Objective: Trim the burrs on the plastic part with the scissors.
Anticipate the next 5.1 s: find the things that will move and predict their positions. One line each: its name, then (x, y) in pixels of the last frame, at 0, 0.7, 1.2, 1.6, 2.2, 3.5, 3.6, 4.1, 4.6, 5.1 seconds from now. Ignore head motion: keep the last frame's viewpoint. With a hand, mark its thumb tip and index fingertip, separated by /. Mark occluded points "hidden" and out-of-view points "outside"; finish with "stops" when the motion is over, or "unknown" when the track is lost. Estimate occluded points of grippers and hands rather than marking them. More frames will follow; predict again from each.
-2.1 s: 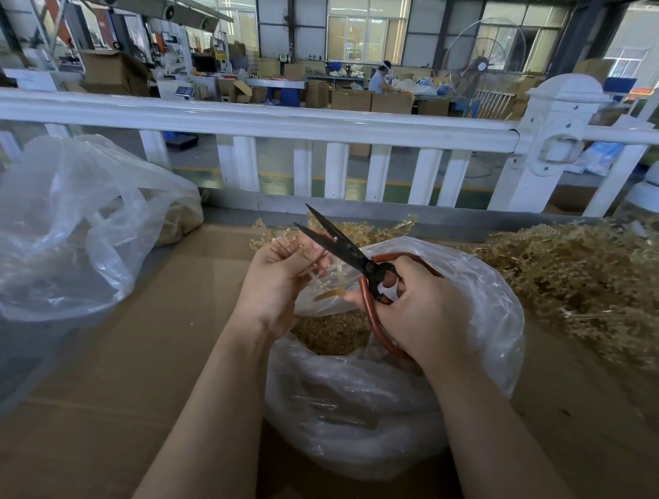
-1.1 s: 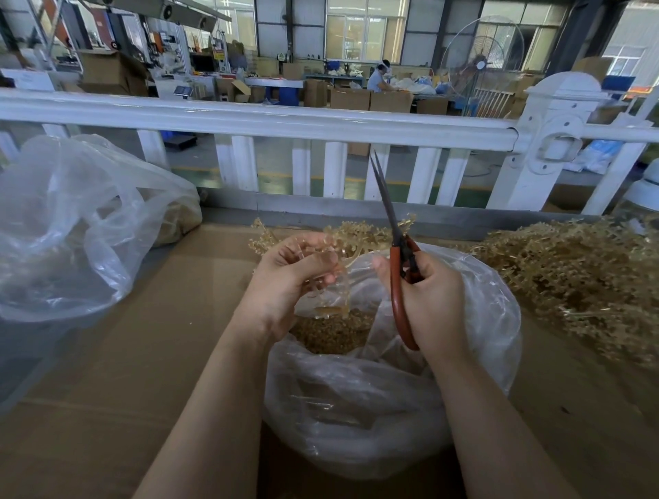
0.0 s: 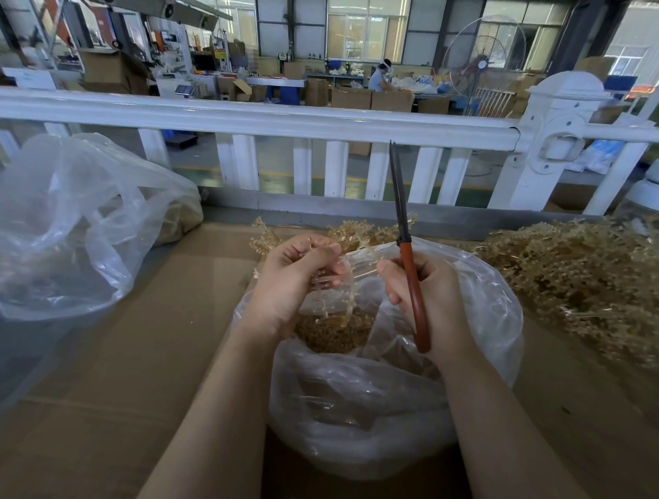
red-handled scissors: (405, 242) (367, 270) (369, 269) (368, 269) (368, 267) (381, 251) (378, 250) (379, 248) (418, 233) (417, 235)
golden plastic sprig: (344, 273) (326, 272) (329, 272) (328, 272) (329, 270) (342, 271) (342, 271) (345, 268) (357, 249) (336, 217)
left hand: (339, 248)/(340, 252) (318, 235)/(326, 239) (329, 238)/(339, 239) (329, 240)/(335, 243) (330, 242)/(342, 235) (332, 238)/(335, 246) (334, 238)/(337, 247) (351, 256)/(356, 253) (361, 274)/(360, 283) (332, 237)/(337, 246)
right hand: (376, 261)/(378, 273) (339, 293)/(364, 282) (343, 292)/(368, 283) (344, 293)/(363, 282) (344, 286)/(367, 277) (355, 272)/(357, 283) (349, 272)/(353, 286) (353, 273)/(357, 280) (383, 251)/(385, 260) (381, 251)/(382, 259)

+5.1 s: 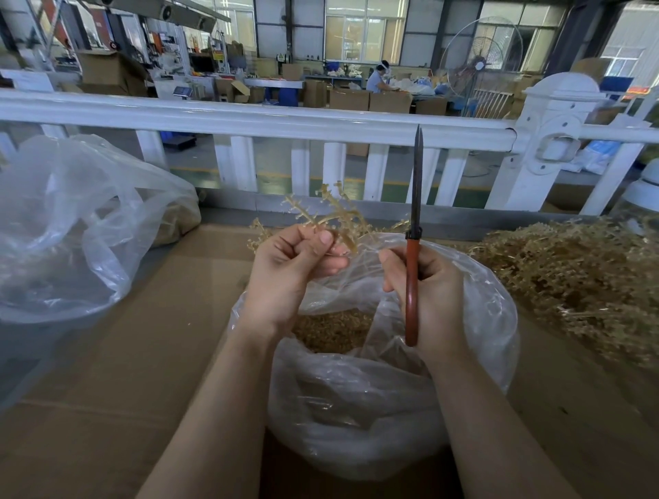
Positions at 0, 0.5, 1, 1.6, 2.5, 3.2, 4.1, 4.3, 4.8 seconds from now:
red-handled scissors: (414, 236) (399, 243) (401, 242) (371, 255) (381, 254) (369, 269) stops
golden plastic sprig: (334, 218) (332, 197) (331, 234) (345, 243) (343, 235) (320, 226) (317, 220) stops
left hand: (330, 237)/(335, 246) (330, 229)/(333, 225) (332, 245)/(336, 253) (338, 260)/(342, 270) (337, 256)/(339, 245) (329, 247)/(326, 238) (328, 244)/(324, 234) stops
right hand: (379, 251)/(379, 259) (370, 256)/(366, 267) (367, 258)/(371, 265) (350, 271)/(355, 263) (355, 267)/(362, 276) (344, 288)/(372, 280) (338, 290)/(364, 284) (339, 291)/(362, 283) (338, 292)/(358, 280)

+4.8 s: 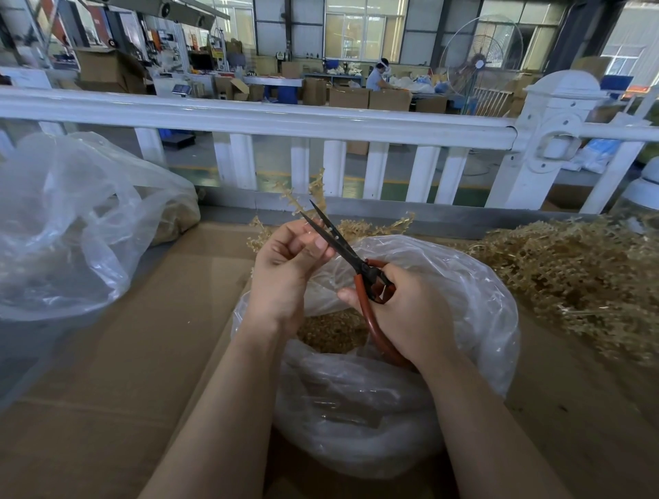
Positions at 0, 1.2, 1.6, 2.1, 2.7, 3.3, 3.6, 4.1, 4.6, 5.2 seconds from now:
golden plastic sprig: (316, 216) (318, 218) (318, 218) (321, 219) (325, 221) (325, 226) (325, 224) (334, 221) (326, 222) (327, 219)
left hand: (325, 244)/(321, 234) (330, 248)/(331, 239) (329, 248)/(331, 237) (332, 251)/(332, 247) (329, 253)/(333, 250) (323, 240)/(328, 239) (322, 242)/(327, 237) (327, 244)/(332, 248) (333, 249)/(337, 247) (327, 247)/(330, 245)
right hand: (338, 291)/(358, 279) (345, 288)/(370, 284) (345, 287)/(371, 286) (345, 284)/(382, 290) (347, 284)/(386, 296) (346, 287)/(382, 296) (347, 291)/(377, 295) (347, 282)/(381, 286) (348, 286)/(382, 288) (346, 284)/(383, 293)

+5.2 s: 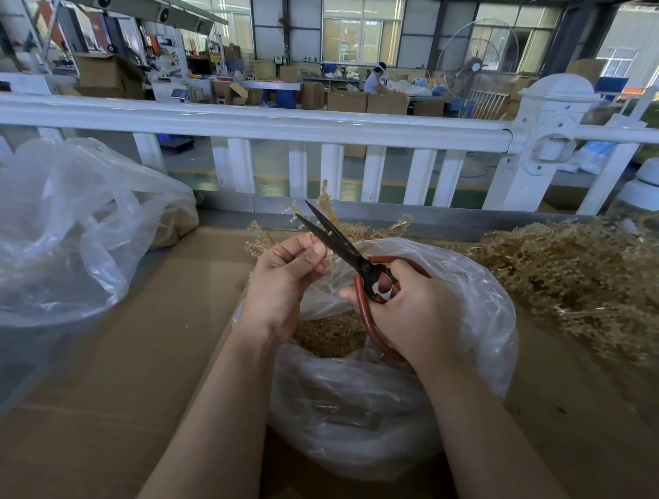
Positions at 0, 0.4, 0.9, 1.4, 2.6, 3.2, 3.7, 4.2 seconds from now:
golden plastic sprig: (324, 222) (320, 228) (326, 225) (334, 230) (339, 236) (339, 236) (338, 236) (338, 258)
left hand: (324, 250)/(327, 248) (314, 236)/(315, 236) (317, 245)/(315, 238) (323, 251)/(317, 229) (325, 257)/(326, 256) (326, 251)/(326, 246) (318, 239)/(324, 238) (323, 247)/(327, 253)

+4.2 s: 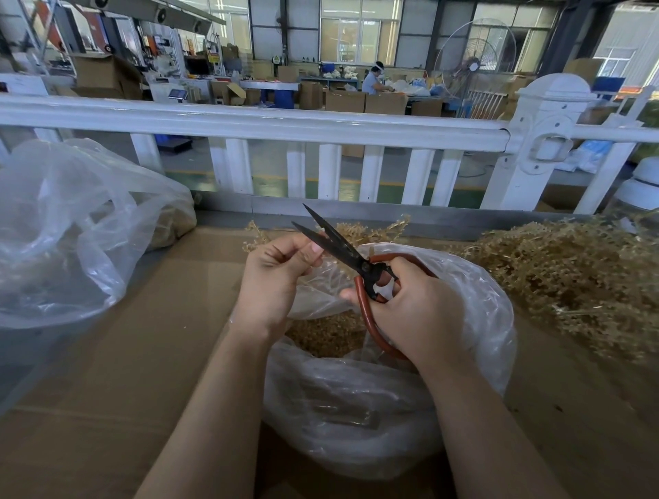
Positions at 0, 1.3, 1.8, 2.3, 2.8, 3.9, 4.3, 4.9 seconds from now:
red-handled scissors: (367, 271) (366, 271) (368, 270) (367, 271) (383, 252) (422, 238) (415, 241) (408, 238)
golden plastic sprig: (336, 257) (338, 257) (338, 252) (338, 252) (334, 246) (354, 267) (357, 276) (268, 222)
left hand: (321, 247)/(325, 253) (318, 247)/(322, 241) (324, 254)/(331, 247) (325, 252)/(330, 247) (301, 242)/(305, 232) (328, 253)/(365, 284) (369, 295)/(380, 319) (310, 230)/(322, 223)
right hand: (343, 287)/(378, 288) (345, 286)/(375, 292) (344, 285)/(378, 292) (344, 283)/(381, 295) (354, 266)/(368, 273) (378, 259)/(383, 255) (370, 261)/(377, 258) (377, 259)/(372, 262)

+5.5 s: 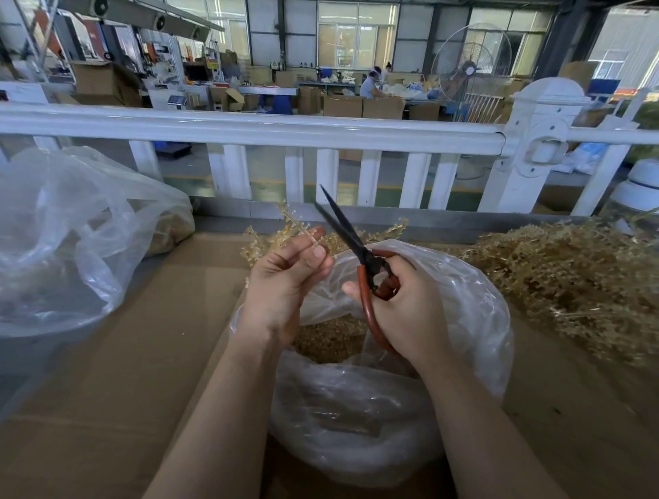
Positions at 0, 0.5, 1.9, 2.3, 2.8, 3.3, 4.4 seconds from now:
red-handled scissors: (369, 260) (358, 273) (366, 279) (372, 273) (363, 270) (369, 281) (367, 281)
golden plastic sprig: (288, 235) (293, 241) (311, 252) (310, 255) (310, 248) (311, 249) (304, 241)
left hand: (324, 255)/(324, 239) (325, 259)/(326, 254) (329, 275)/(329, 270) (330, 282)/(334, 284) (329, 271)/(335, 275) (334, 271)/(339, 275) (326, 265)/(333, 265)
right hand: (344, 283)/(362, 272) (335, 299)/(366, 284) (344, 298)/(372, 287) (349, 285)/(373, 289) (342, 288)/(375, 276) (347, 301)/(373, 284) (347, 306)/(375, 283)

